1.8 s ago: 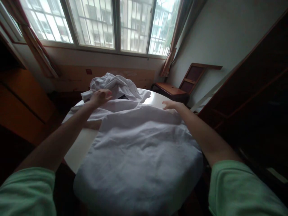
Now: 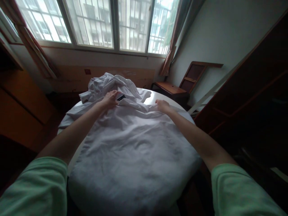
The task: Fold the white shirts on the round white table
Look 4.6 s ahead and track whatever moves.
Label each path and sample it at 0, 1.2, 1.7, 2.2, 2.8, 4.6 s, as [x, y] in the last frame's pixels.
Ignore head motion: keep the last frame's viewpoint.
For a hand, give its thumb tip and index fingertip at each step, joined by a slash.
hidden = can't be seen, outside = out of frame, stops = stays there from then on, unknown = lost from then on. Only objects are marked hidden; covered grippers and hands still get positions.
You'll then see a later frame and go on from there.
left hand: [118, 102]/[121, 94] [123, 100]/[119, 101] [140, 102]/[137, 102] [141, 101]/[135, 103] [125, 105]/[123, 101] [85, 100]/[83, 100]
right hand: [157, 107]/[155, 105] [150, 100]/[152, 100] [149, 101]/[150, 101] [141, 102]/[145, 104] [153, 106]/[154, 102] [174, 109]/[177, 107]

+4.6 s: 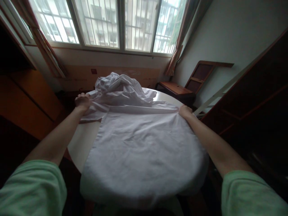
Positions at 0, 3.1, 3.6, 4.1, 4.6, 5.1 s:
left hand: [92, 98]/[90, 98] [128, 117]/[132, 115] [112, 136]/[114, 137] [114, 134]/[117, 127] [117, 126]/[120, 124] [118, 128]/[121, 121]
right hand: [180, 109]/[182, 107] [200, 123]/[199, 138] [193, 143]/[195, 143] [179, 129]/[174, 129] [119, 101]/[124, 104] unknown

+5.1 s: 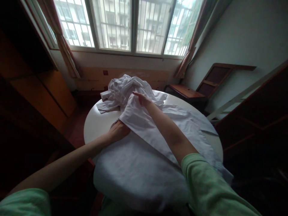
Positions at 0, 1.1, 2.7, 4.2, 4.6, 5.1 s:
left hand: [129, 128]/[133, 121] [136, 96]/[133, 94] [164, 121]/[163, 120] outside/[154, 211] [152, 108]/[153, 109] [150, 100]/[150, 100]

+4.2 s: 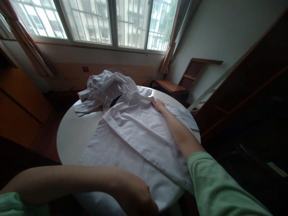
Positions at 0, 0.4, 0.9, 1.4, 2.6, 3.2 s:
white long-sleeved shirt: [137, 146] [140, 143] [146, 142] [146, 142] [146, 136] [145, 137]
left hand: outside/[140, 211] [137, 105]/[137, 105] [135, 97]/[135, 96] unknown
right hand: [151, 102]/[155, 100] [165, 105]/[168, 105] [172, 106]/[173, 107] [169, 104]/[168, 103] [144, 97]/[146, 100] [146, 97]/[148, 99]

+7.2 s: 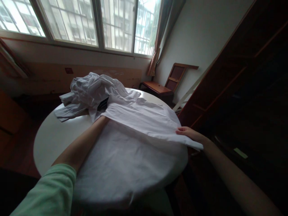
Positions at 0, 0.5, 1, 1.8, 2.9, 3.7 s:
right hand: [174, 132]/[173, 134] [176, 137]/[180, 140] [176, 138]/[178, 141] [173, 133]/[173, 135] [173, 147]/[172, 146] [174, 149]/[173, 150]

